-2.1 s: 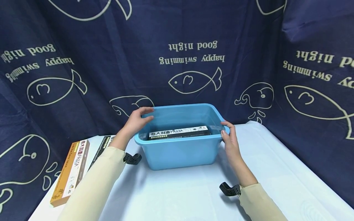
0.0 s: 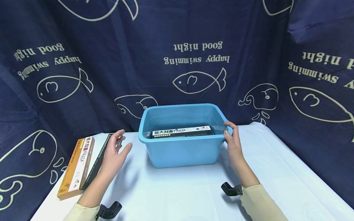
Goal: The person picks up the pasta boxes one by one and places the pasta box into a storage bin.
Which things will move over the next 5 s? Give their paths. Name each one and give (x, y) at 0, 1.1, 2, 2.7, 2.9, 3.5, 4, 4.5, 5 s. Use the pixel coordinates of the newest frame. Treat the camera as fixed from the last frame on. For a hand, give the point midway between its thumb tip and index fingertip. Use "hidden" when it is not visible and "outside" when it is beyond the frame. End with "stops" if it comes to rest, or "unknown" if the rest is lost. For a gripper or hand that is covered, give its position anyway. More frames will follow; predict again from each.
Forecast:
black pasta box: (98, 161) (98, 161) (98, 161) (108, 157) (108, 157) (107, 157) (107, 156) (105, 155) (103, 155)
left hand: (126, 137) (111, 157) (97, 166) (101, 176) (102, 179) (99, 177) (95, 173) (89, 172) (84, 170)

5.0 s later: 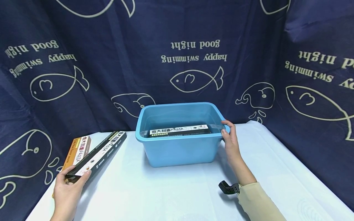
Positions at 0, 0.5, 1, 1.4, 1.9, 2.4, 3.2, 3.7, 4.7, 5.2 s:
black pasta box: (98, 155) (97, 156) (98, 156) (98, 155) (99, 150) (99, 142) (103, 134) (114, 131) (138, 128) (147, 124)
left hand: (80, 170) (75, 171) (74, 171) (73, 169) (73, 165) (71, 160) (71, 153) (79, 147) (103, 133) (111, 127)

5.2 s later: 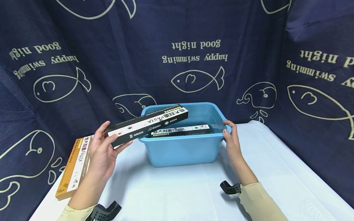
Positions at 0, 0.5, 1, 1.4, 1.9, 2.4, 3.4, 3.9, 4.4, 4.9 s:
black pasta box: (148, 125) (158, 124) (165, 125) (170, 127) (175, 128) (179, 128) (180, 129) (179, 131) hidden hidden
left hand: (113, 128) (124, 122) (134, 117) (142, 115) (151, 114) (156, 116) (154, 124) (155, 128) (156, 127) (155, 125)

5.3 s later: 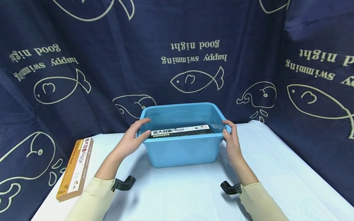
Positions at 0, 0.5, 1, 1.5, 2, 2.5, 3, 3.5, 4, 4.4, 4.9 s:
left hand: (150, 126) (143, 129) (135, 135) (119, 142) (104, 151) (92, 159) (83, 165) (77, 171) (72, 178) (70, 182) (67, 181)

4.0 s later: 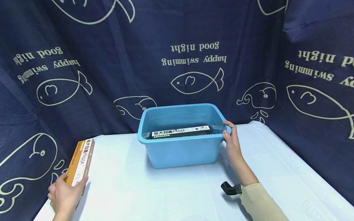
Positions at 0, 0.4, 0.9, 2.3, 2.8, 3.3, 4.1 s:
orange pasta box: (78, 167) (78, 167) (78, 166) (91, 158) (90, 158) (92, 149) (96, 133)
left hand: (73, 178) (72, 182) (69, 182) (67, 169) (67, 168) (66, 161) (69, 143)

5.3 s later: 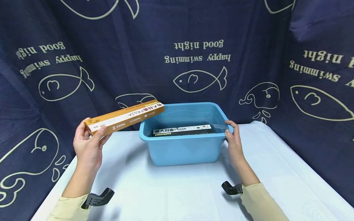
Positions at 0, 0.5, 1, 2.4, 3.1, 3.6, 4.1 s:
orange pasta box: (127, 117) (138, 118) (146, 119) (162, 124) (176, 124) (181, 124) (183, 129)
left hand: (98, 123) (110, 120) (120, 117) (137, 116) (149, 119) (153, 119) (152, 117)

